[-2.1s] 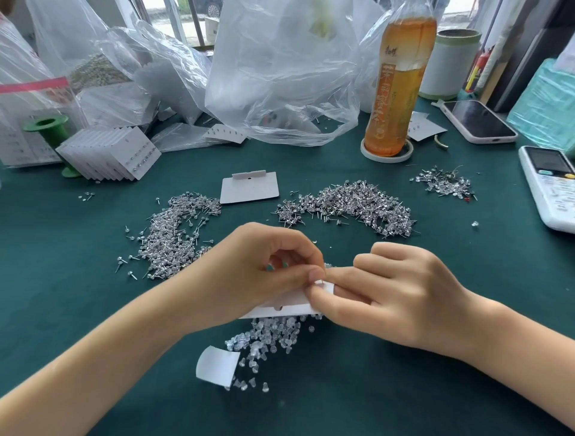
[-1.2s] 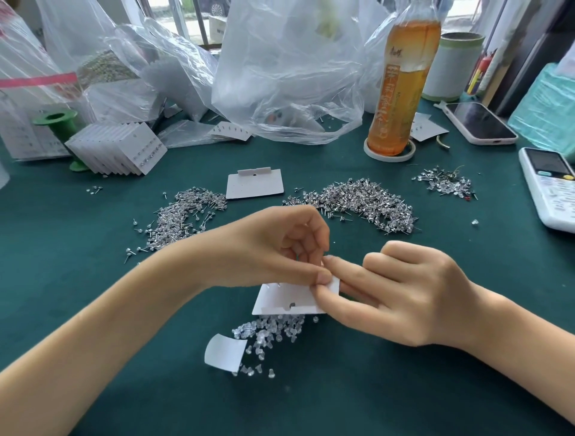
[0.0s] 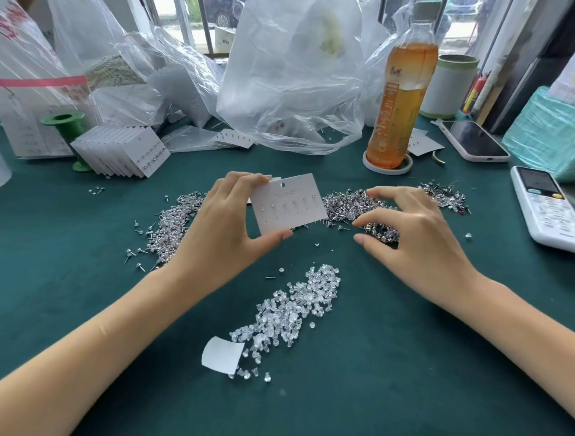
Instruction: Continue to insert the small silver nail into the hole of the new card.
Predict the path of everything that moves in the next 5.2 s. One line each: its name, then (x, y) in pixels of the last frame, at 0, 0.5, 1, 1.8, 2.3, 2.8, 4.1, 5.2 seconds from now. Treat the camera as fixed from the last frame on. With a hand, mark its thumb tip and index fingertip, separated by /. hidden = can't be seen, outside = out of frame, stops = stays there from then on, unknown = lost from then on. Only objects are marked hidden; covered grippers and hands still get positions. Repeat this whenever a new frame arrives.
white earring display card: (287, 204) (295, 213) (299, 220) (321, 242) (313, 227) (285, 214) (314, 229) (319, 212)
small silver stud: hidden hidden (341, 211) (301, 249) (290, 240) (269, 228) (294, 245) hidden
left hand: (289, 234)/(267, 181) (296, 241)/(278, 184) (302, 248)/(283, 191) (328, 271)/(312, 213) (317, 251)/(298, 203) (292, 236)/(268, 192) (324, 257)/(302, 202) (317, 242)/(290, 191)
right hand: (360, 241)/(359, 231) (339, 229)/(347, 230) (342, 212)/(342, 213) (300, 249)/(298, 249) (350, 199)/(350, 199) (326, 230)/(339, 227) (312, 228)/(328, 218) (299, 240)/(307, 227)

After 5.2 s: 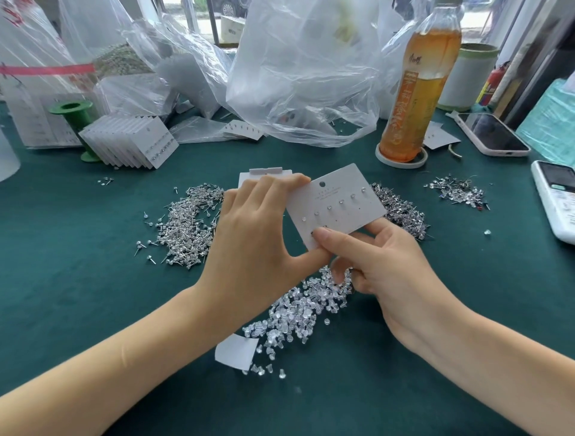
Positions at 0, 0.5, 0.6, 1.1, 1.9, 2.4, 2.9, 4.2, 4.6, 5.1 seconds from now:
white earring display card: (335, 205) (351, 196) (372, 180) (373, 303) (361, 317) (353, 331) (345, 335) stops
left hand: (333, 235)/(304, 183) (348, 250)/(315, 173) (347, 253)/(313, 163) (318, 259)/(324, 257) (314, 270)/(319, 268) (339, 259)/(336, 263) (341, 271)/(338, 274) (339, 280)/(340, 284) (345, 282)/(344, 288) (346, 287)/(345, 287)
right hand: (314, 233)/(321, 220) (327, 230)/(340, 213) (344, 216)/(363, 198) (383, 261)/(364, 268) (370, 265)/(356, 283) (371, 273)/(354, 289) (355, 275)/(344, 291) (359, 278)/(341, 292) (358, 275)/(341, 289) (362, 271)/(342, 291)

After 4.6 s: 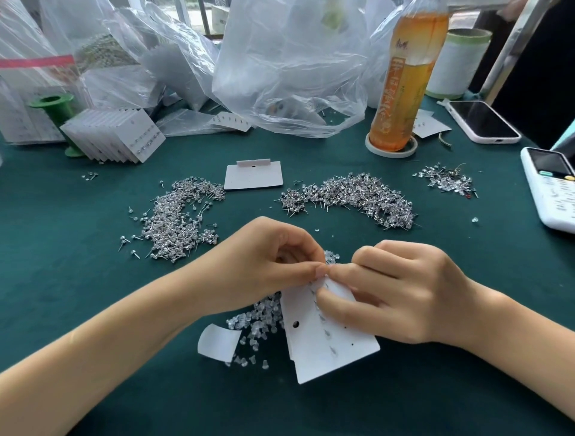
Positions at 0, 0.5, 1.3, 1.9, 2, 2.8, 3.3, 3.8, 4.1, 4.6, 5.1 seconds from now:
white earring display card: (326, 328) (328, 328) (331, 325) (392, 184) (392, 185) (387, 186) (383, 207) (334, 303) (332, 308) (332, 313) (329, 314)
left hand: (329, 273)/(328, 279) (330, 277)/(329, 278) (328, 271)/(327, 272) (298, 248)/(305, 244) (302, 252)/(312, 249) (311, 256)/(319, 256) (302, 247)/(304, 244) (320, 249)/(332, 246) (324, 262)/(333, 254) (323, 267)/(334, 255) (320, 271)/(332, 261)
right hand: (343, 265)/(326, 280) (346, 262)/(327, 282) (347, 255)/(328, 279) (362, 211)/(369, 201) (357, 212)/(369, 194) (355, 217)/(367, 194) (358, 230)/(362, 212) (337, 254)/(332, 261) (335, 255)/(330, 266) (335, 259)/(337, 273) (336, 259)/(335, 274)

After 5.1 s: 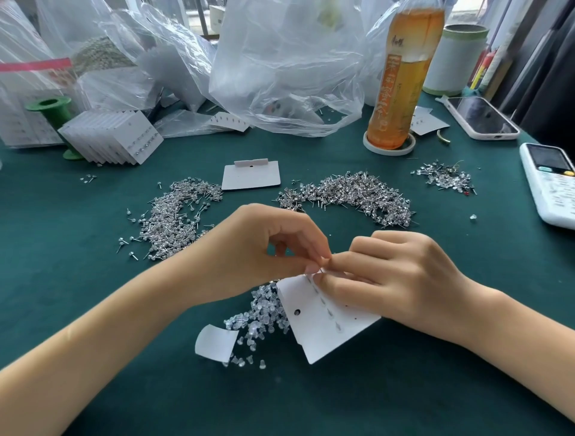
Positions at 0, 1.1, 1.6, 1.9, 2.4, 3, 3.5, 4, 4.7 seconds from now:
white earring display card: (326, 313) (319, 314) (319, 315) (319, 317) (318, 315) (355, 203) (329, 212) (276, 190) (267, 197)
small silver stud: hidden hidden hidden hidden hidden (330, 234) (300, 237) (250, 212) (243, 212)
small silver stud: hidden hidden hidden hidden hidden hidden (315, 233) (260, 205) (253, 207)
left hand: (316, 270)/(328, 260) (314, 268)/(324, 256) (313, 270)/(324, 261) (313, 272)/(328, 261) (315, 272)/(328, 261) (285, 212)/(315, 191) (334, 245)/(321, 186) (289, 217)/(276, 162) (275, 217)/(266, 168)
right hand: (333, 258)/(332, 273) (330, 265)/(327, 278) (330, 264)/(331, 281) (333, 266)/(336, 285) (335, 267)/(336, 286) (341, 231)/(346, 219) (350, 212)/(349, 226) (357, 202)/(358, 204) (317, 201)/(326, 202)

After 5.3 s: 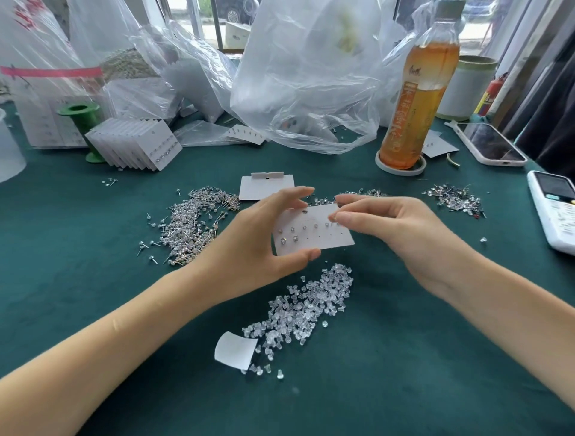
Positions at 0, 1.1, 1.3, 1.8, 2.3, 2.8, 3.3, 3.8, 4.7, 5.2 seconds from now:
white earring display card: (312, 229) (317, 236) (317, 236) (292, 217) (289, 212) (290, 214) (292, 215) (312, 238) (314, 240) (318, 232)
small silver stud: (283, 241) (292, 248) (292, 248) (269, 228) (266, 224) (267, 226) (268, 227) (288, 247) (289, 249) (289, 244)
small silver stud: (296, 239) (304, 245) (304, 245) (280, 225) (276, 220) (277, 222) (279, 223) (299, 246) (301, 247) (302, 241)
small silver stud: (330, 218) (317, 241) (317, 242) (290, 222) (287, 218) (288, 220) (289, 221) (311, 245) (313, 246) (315, 240)
small silver stud: hidden hidden hidden hidden hidden hidden (337, 213) (326, 238) (326, 242) (328, 237)
left hand: (322, 255)/(318, 189) (329, 262)/(325, 190) (330, 261)/(323, 189) (303, 237)/(291, 173) (299, 231)/(285, 171) (299, 234)/(288, 173) (303, 236)/(291, 173) (323, 265)/(320, 192) (326, 266)/(323, 194) (326, 258)/(321, 188)
right hand: (331, 221)/(327, 218) (316, 245)/(322, 241) (316, 243)/(323, 234) (338, 220)/(336, 218) (335, 217)/(335, 211) (339, 226)/(339, 213) (341, 216)/(339, 214) (334, 246)/(334, 241) (335, 248)/(337, 245) (332, 221)/(333, 195)

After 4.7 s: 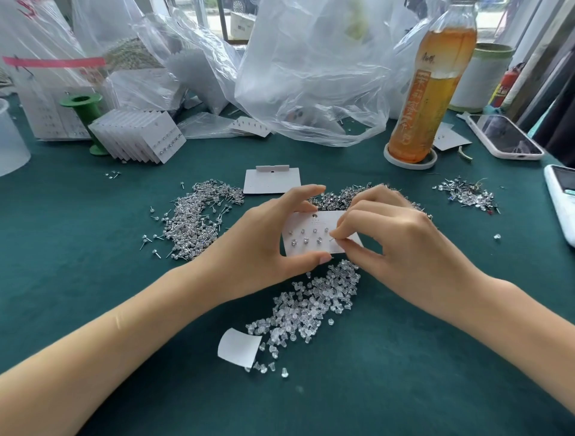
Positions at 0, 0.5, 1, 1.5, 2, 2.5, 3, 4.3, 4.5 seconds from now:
white earring display card: (320, 234) (323, 226) (326, 222) (332, 226) (385, 220) (382, 221) (353, 275) (335, 314) (336, 308)
small silver stud: (294, 243) (294, 238) (297, 236) (300, 242) (350, 242) (349, 242) hidden hidden hidden
small silver stud: (306, 241) (307, 235) (310, 233) (314, 240) (365, 238) (363, 239) hidden hidden hidden
left hand: (332, 260)/(329, 186) (332, 253)/(328, 180) (332, 253)/(330, 174) (336, 258)/(336, 180) (311, 259)/(317, 254) (311, 279)/(318, 274) (317, 239)/(322, 235) (340, 277)/(341, 277) (342, 274)/(344, 272)
right hand: (341, 242)/(343, 239) (339, 214)/(340, 187) (333, 226)/(325, 242) (329, 239)/(322, 227) (383, 237)/(386, 207) (380, 237)/(379, 212) (372, 259)/(366, 257) (353, 275)/(343, 283) (355, 271)/(345, 278)

